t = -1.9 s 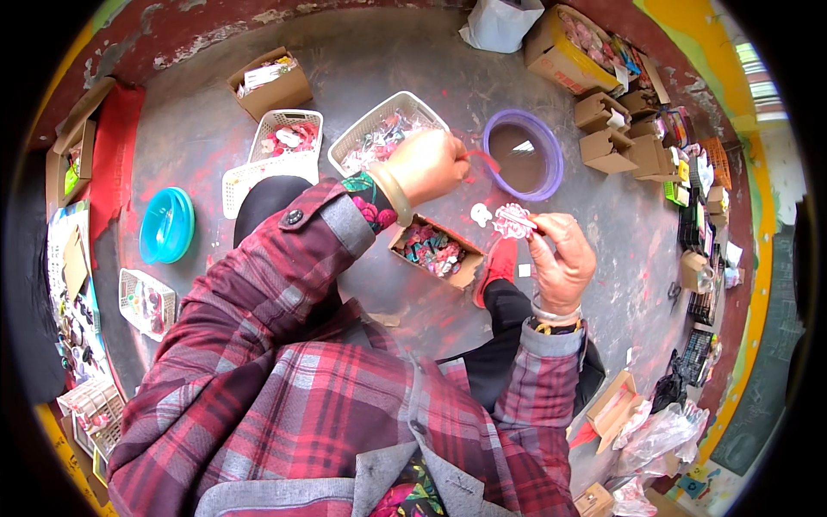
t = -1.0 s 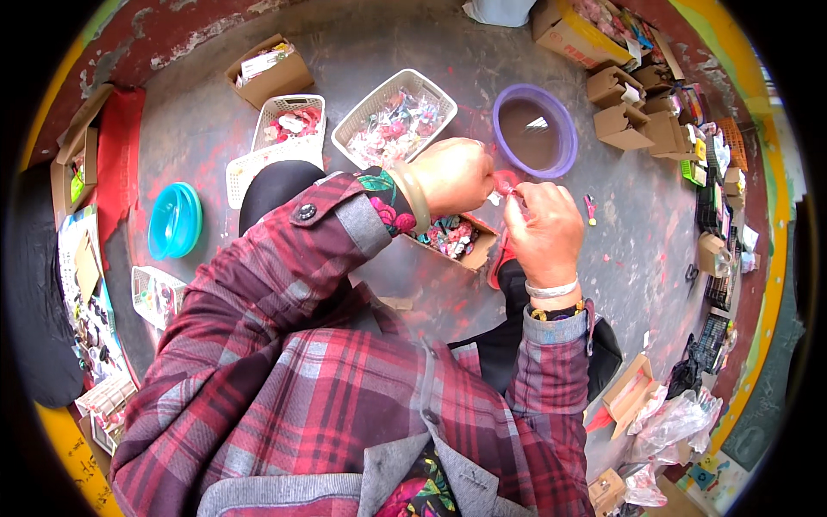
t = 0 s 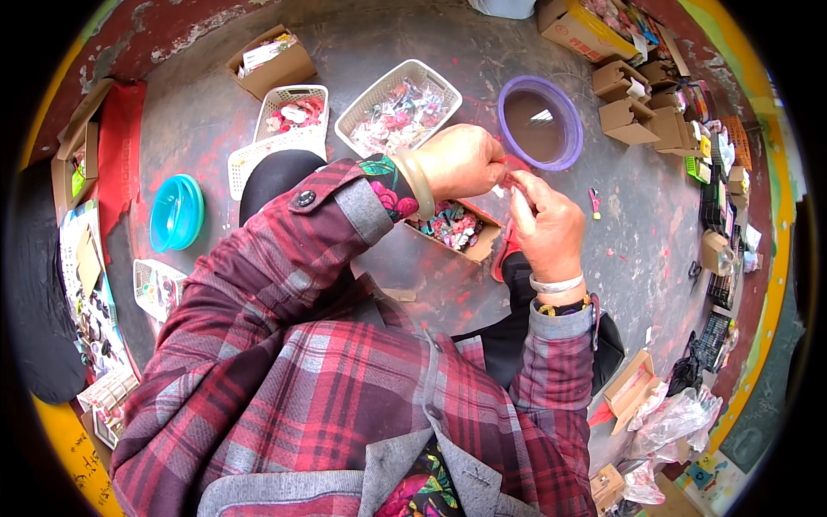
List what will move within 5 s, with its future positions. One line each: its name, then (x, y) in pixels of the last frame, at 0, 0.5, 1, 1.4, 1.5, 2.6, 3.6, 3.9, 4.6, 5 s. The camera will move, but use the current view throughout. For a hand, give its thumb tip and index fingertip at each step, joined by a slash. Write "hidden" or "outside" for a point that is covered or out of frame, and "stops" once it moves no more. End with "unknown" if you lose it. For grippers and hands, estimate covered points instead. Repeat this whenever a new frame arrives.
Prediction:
thin red ribbon strip: (513, 164) (513, 176) (509, 140) (506, 137) (503, 136) (505, 133) (508, 150) (506, 149) (506, 137) (505, 133)
red and white patterned fabric flower: (507, 184) (485, 213) (469, 233) hidden hidden hidden hidden hidden hidden hidden
blue and pink fabric bow: hidden hidden hidden hidden hidden hidden hidden hidden (452, 220) (483, 210)
left hand: (502, 172)/(491, 167) (500, 174)/(496, 168) (484, 143)/(476, 141) (480, 140)/(474, 139) (476, 141)/(471, 142) (478, 137)/(471, 138) (481, 153)/(474, 151) (481, 153)/(474, 151) (477, 139)/(472, 139) (482, 136)/(472, 136)
right hand: (519, 193)/(519, 175) (511, 213)/(503, 192) (478, 224)/(473, 222) (446, 223)/(445, 212) (435, 223)/(436, 207) (450, 218)/(449, 223) (458, 231)/(464, 230) (448, 221)/(447, 210) (459, 223)/(461, 216) (496, 213)/(496, 205)

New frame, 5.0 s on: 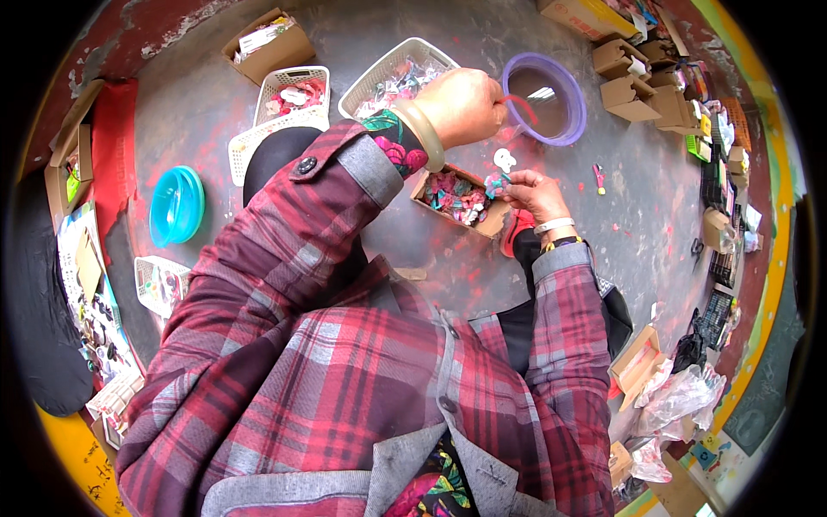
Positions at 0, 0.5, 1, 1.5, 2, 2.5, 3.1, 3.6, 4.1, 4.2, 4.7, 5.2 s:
thin red ribbon strip: (522, 106) (522, 114) (520, 121) (518, 120) (521, 121) (520, 122) (523, 123) (515, 121) (520, 116) (518, 111) (505, 111) (514, 116)
pink and white fabric hair clip: hidden hidden hidden hidden hidden hidden hidden hidden hidden (467, 205) (565, 147) (549, 142)
left hand: (499, 109)/(488, 110) (496, 116)/(487, 117) (493, 125)/(485, 123) (492, 123)/(485, 123) (493, 123)/(485, 123) (494, 123)/(485, 122) (496, 125)/(487, 123) (489, 125)/(480, 125) (497, 119)/(488, 118) (495, 115)/(487, 115) (494, 113)/(479, 112) (501, 117)/(488, 116)
right hand: (508, 188)/(507, 180) (466, 204)/(465, 208) (463, 212)/(460, 210) (464, 212)/(459, 208) (450, 218)/(444, 215) (471, 215)/(466, 210) (469, 194)/(469, 195) (447, 216)/(447, 215) (462, 206)/(463, 209) (470, 199)/(471, 201) (575, 143)/(567, 146) (564, 141)/(550, 140)

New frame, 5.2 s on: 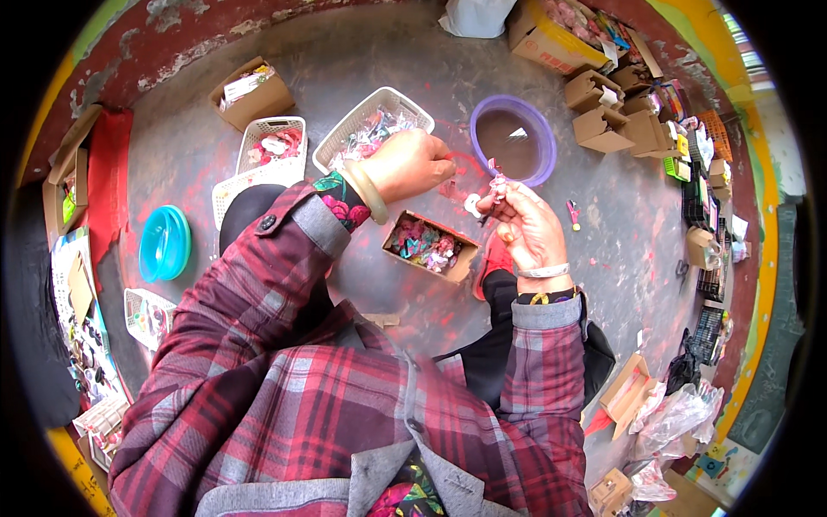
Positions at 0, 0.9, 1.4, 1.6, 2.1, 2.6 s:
thin red ribbon strip: (464, 165) (463, 164) (454, 172) (472, 199) (469, 182) (471, 181)
pink and white fabric hair clip: (498, 189) (498, 197) (527, 189) (509, 191) (502, 187) (484, 194)
left hand: (450, 169)/(440, 168) (453, 169)/(442, 167) (449, 190)/(439, 192) (454, 209)/(442, 208) (459, 194)/(453, 189) (456, 189)/(447, 187)
right hand: (513, 187)/(499, 187) (516, 189)/(507, 187) (535, 185)/(522, 185) (519, 186)/(510, 187) (506, 187)/(498, 183) (498, 198)/(497, 188)

